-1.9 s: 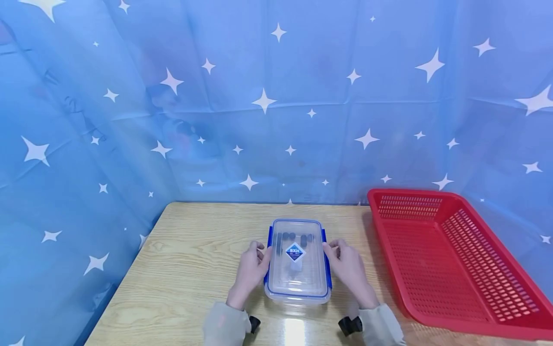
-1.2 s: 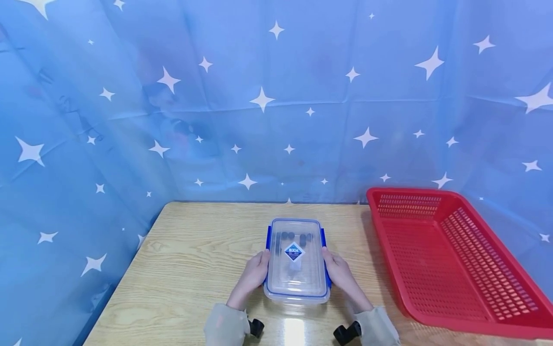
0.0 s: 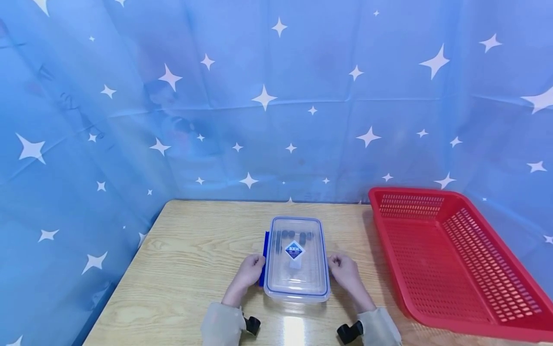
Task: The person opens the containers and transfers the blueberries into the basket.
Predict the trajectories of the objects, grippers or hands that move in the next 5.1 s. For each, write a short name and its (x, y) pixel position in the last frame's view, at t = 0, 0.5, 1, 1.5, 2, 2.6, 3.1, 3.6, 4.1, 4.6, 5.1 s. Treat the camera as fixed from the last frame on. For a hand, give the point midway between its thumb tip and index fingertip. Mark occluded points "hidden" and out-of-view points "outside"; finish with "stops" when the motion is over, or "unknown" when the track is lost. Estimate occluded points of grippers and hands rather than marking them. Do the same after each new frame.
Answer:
clear plastic lid with blue rim: (296, 257) (296, 256) (296, 254) (277, 250) (239, 262) (208, 278) (203, 287) (203, 295) stops
left hand: (273, 260) (279, 254) (278, 252) (256, 247) (219, 259) (190, 274) (186, 283) (185, 290) (185, 294) (198, 268) (239, 251)
right hand: (336, 261) (328, 258) (329, 255) (311, 255) (274, 266) (242, 284) (236, 294) (235, 304) (236, 304) (241, 269) (274, 237)

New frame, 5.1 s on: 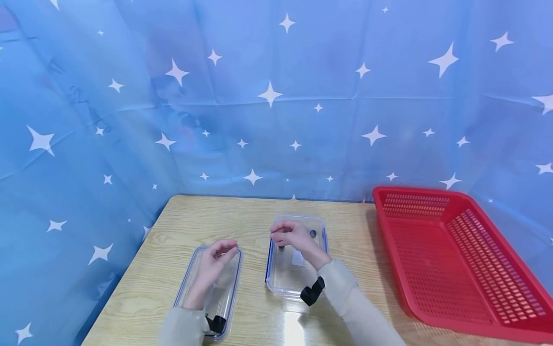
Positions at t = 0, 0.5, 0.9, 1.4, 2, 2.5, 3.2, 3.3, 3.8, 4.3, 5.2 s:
blueberry: (282, 248) (282, 248) (282, 248) (282, 248) (281, 248) (280, 244) (292, 228) (294, 225) (311, 218) (337, 216) (409, 214)
left hand: (242, 247) (269, 243) (278, 248) stops
right hand: (278, 233) (285, 233) (286, 236) (290, 244) (286, 248) (289, 245) (300, 227) (302, 224) (319, 218) (346, 215) (417, 215)

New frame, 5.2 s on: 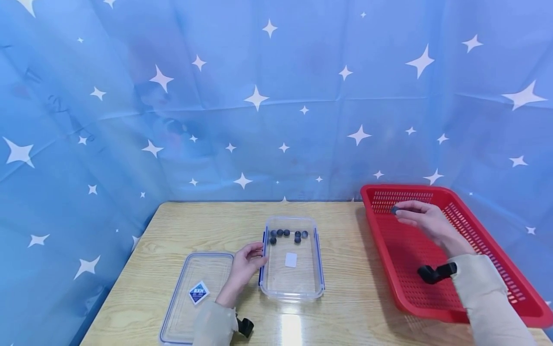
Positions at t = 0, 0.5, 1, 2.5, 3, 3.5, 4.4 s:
blueberry: (395, 210) (401, 219) hidden hidden hidden hidden hidden
right hand: (403, 211) (410, 220) (407, 218) (342, 208) (320, 213) (298, 222) (284, 231)

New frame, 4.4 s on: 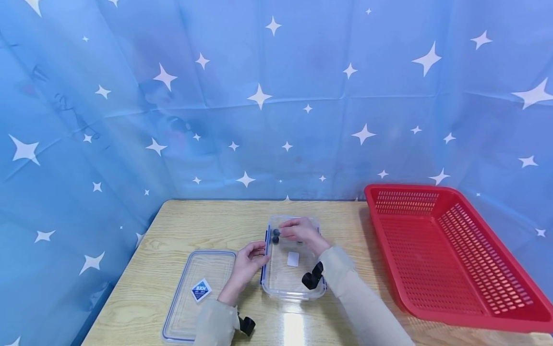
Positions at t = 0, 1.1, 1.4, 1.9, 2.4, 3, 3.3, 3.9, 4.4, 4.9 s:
blueberry: (276, 239) (276, 239) (274, 242) (274, 244) (274, 245) (275, 231) (287, 221) (309, 210) (335, 202) (378, 204)
right hand: (287, 230) (285, 240) (283, 242) (282, 246) (281, 245) (285, 232) (295, 222) (317, 211) (344, 202) (386, 206)

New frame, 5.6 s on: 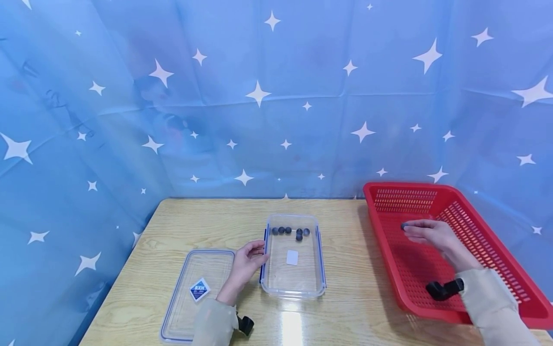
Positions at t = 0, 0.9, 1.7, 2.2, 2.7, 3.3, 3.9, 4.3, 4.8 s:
right hand: (411, 228) (382, 213) (342, 211) (321, 218) (307, 227) (299, 240) (300, 235) stops

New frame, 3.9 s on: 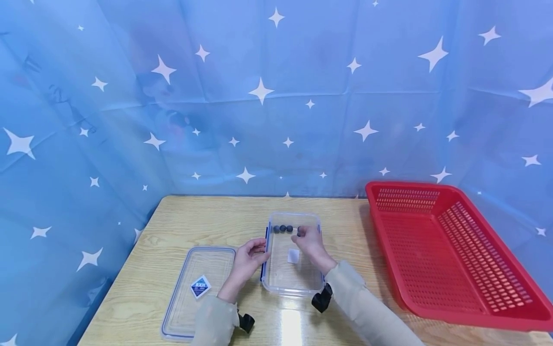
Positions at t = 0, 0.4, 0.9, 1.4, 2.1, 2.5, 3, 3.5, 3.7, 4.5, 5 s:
blueberry: (300, 235) (297, 234) (294, 232) (292, 234) (288, 234) (285, 234) (285, 234) (283, 234) (282, 235) (275, 237) (275, 239)
right hand: (302, 234) (302, 238) (304, 237) (300, 239) (298, 238) (300, 231) (294, 230) (293, 233) (291, 234) (283, 239) (282, 242)

